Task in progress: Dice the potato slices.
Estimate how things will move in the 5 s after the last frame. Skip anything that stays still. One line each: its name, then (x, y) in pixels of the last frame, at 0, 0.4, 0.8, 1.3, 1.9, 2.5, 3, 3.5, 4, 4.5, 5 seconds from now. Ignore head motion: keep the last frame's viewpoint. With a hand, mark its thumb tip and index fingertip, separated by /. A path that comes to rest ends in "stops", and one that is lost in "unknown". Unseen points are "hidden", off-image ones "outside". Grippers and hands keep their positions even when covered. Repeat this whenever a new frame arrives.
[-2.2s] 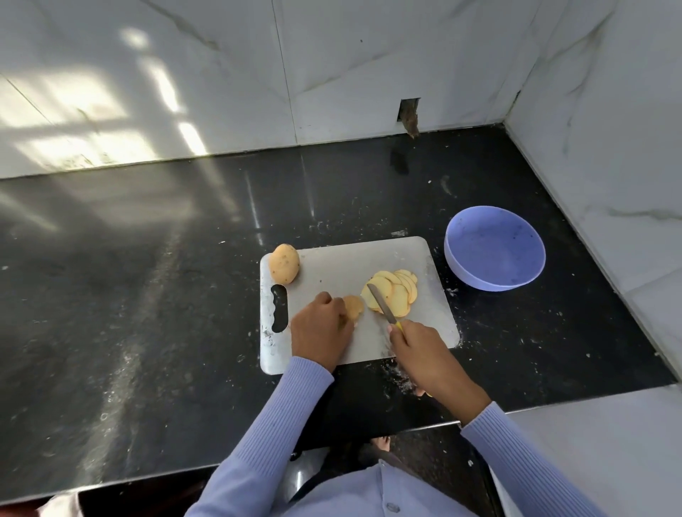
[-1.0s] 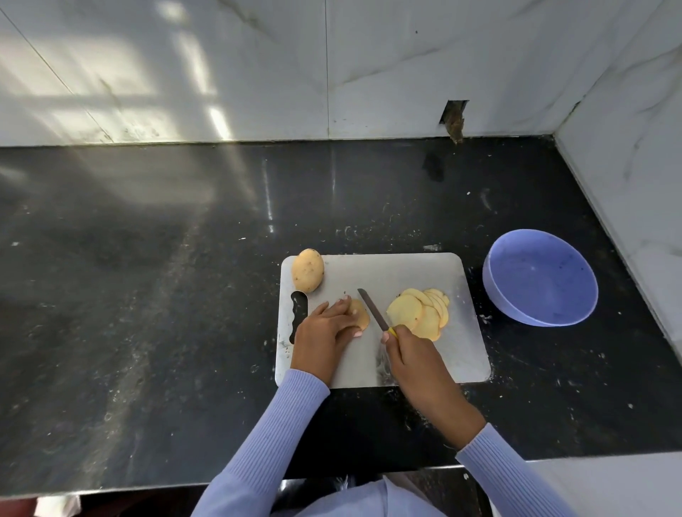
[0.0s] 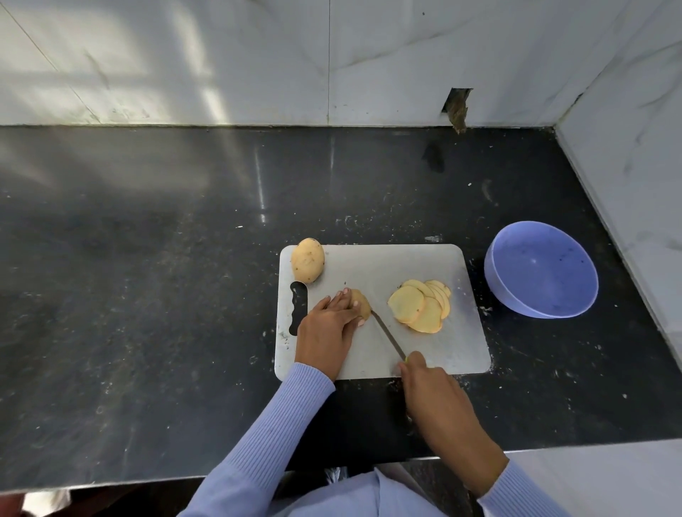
yellow-handled knife: (394, 342) (384, 317) (373, 311) (397, 336) (370, 309) (395, 342) (369, 313) (391, 355) (369, 311) (361, 312) (391, 334)
right hand: (397, 358)/(406, 372) (386, 330)/(391, 350) (374, 322)/(379, 337) (396, 352)/(403, 368) (369, 320)/(376, 338) (396, 358)/(402, 379) (370, 324)/(376, 339) (395, 368)/(405, 382) (370, 322)/(376, 339) (366, 327)/(370, 329) (391, 351)/(399, 368)

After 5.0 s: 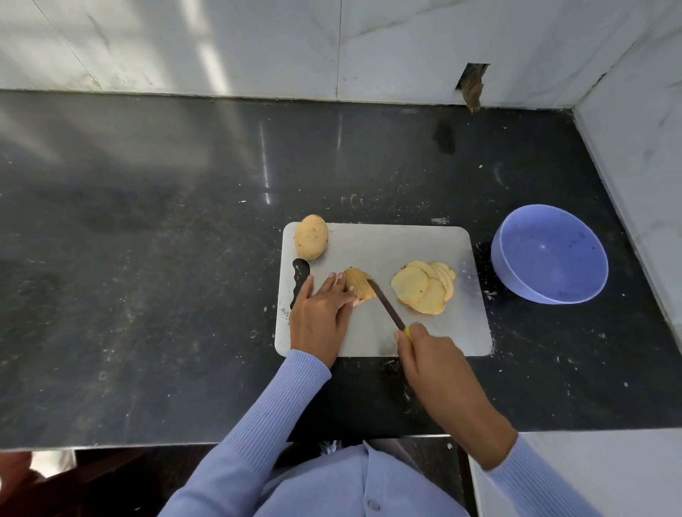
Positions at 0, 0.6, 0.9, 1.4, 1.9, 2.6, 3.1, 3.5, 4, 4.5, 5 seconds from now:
yellow-handled knife: (393, 313) (364, 296) (368, 306) (389, 309) (365, 299) (377, 328) (368, 304) (363, 308) (377, 330) (414, 331) (422, 314)
left hand: (350, 300)/(352, 294) (352, 301)/(350, 306) (352, 300)/(350, 308) (351, 305)/(349, 303) (351, 304)/(348, 302) (348, 304)/(346, 304) (347, 305)/(344, 304) (346, 304)/(342, 305) (346, 301)/(342, 299) (342, 295)/(364, 268) (355, 295)/(373, 277)
right hand: (393, 330)/(399, 347) (367, 304)/(372, 311) (373, 321)/(378, 326) (390, 322)/(397, 343) (367, 308)/(375, 314) (384, 349)/(389, 350) (370, 315)/(379, 327) (365, 318)/(374, 323) (384, 349)/(389, 348) (415, 346)/(426, 362) (419, 330)/(426, 350)

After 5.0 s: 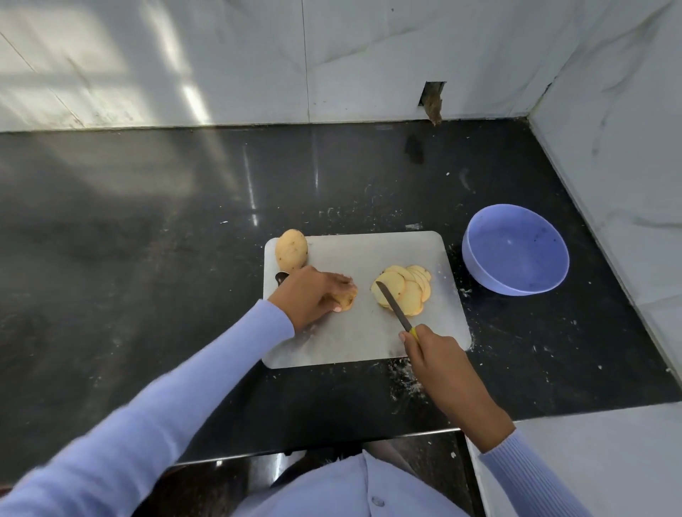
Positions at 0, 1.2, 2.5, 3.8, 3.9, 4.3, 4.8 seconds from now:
yellow-handled knife: (401, 314) (352, 296) (351, 301) (360, 314) (353, 308) (343, 303) (359, 331)
left hand: (338, 303)/(354, 284) (340, 305)/(340, 293) (337, 306)/(334, 290) (334, 306)/(328, 288) (334, 306)/(326, 287) (331, 309)/(329, 295) (332, 308)/(330, 295)
right hand: (399, 330)/(408, 349) (353, 307)/(362, 316) (353, 312)/(360, 326) (360, 327)/(366, 342) (354, 320)/(361, 335) (345, 315)/(352, 321) (364, 348)/(371, 359)

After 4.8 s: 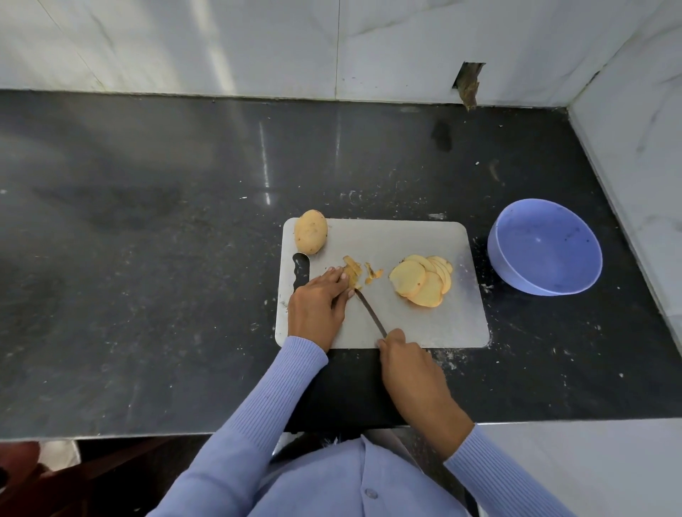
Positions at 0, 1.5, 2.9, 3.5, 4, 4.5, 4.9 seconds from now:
yellow-handled knife: (375, 319) (356, 291) (363, 295) (358, 294) (352, 295) (365, 319) (374, 325)
right hand: (379, 336)/(385, 348) (356, 304)/(364, 309) (363, 308)/(370, 318) (358, 305)/(365, 317) (353, 305)/(361, 312) (368, 334)/(376, 340) (377, 339)/(386, 352)

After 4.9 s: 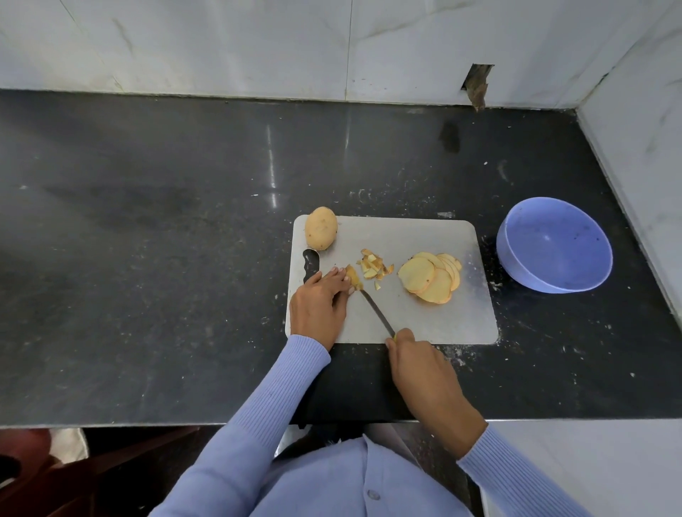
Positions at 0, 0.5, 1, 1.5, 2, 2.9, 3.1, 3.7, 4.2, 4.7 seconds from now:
yellow-handled knife: (384, 320) (382, 297) (381, 302) (369, 290) (362, 294) (379, 315) (377, 301) (361, 298) (359, 299) (390, 318)
left hand: (347, 289)/(349, 281) (347, 291)/(348, 283) (347, 291)/(348, 283) (346, 292)/(344, 287) (346, 292)/(341, 289) (345, 286)/(339, 285) (345, 286)/(338, 283) (343, 284)/(336, 276) (341, 283)/(337, 281) (343, 281)/(341, 272)
right hand: (386, 334)/(395, 347) (382, 309)/(388, 323) (380, 317)/(386, 328) (370, 301)/(376, 314) (363, 304)/(369, 313) (382, 327)/(390, 338) (378, 313)/(386, 326) (361, 309)/(368, 319) (361, 309)/(368, 313) (392, 330)/(403, 342)

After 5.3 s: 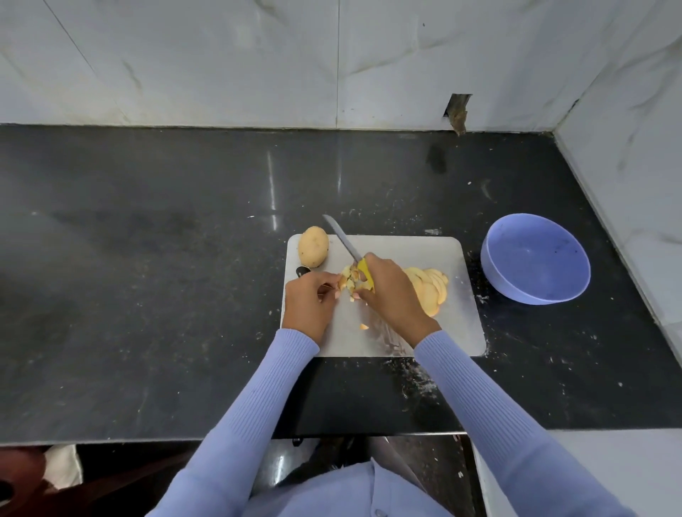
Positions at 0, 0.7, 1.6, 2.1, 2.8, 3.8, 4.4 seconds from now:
yellow-handled knife: (352, 249) (358, 233) (387, 258) (375, 230) (368, 226) (437, 267) (445, 287)
small stack of potato slices: (418, 288) hidden hidden hidden hidden (417, 289) (385, 318)
left hand: (333, 290)/(338, 280) (339, 288)/(345, 288) (324, 283)/(334, 272) (330, 290)/(339, 279) (339, 282)/(345, 271) (411, 312)/(413, 279) (389, 324)/(396, 295)
right hand: (357, 289)/(363, 275) (356, 279)/(361, 265) (371, 308)/(390, 289) (370, 260)/(378, 258) (364, 269)/(368, 259) (420, 304)/(445, 293) (436, 310)/(444, 327)

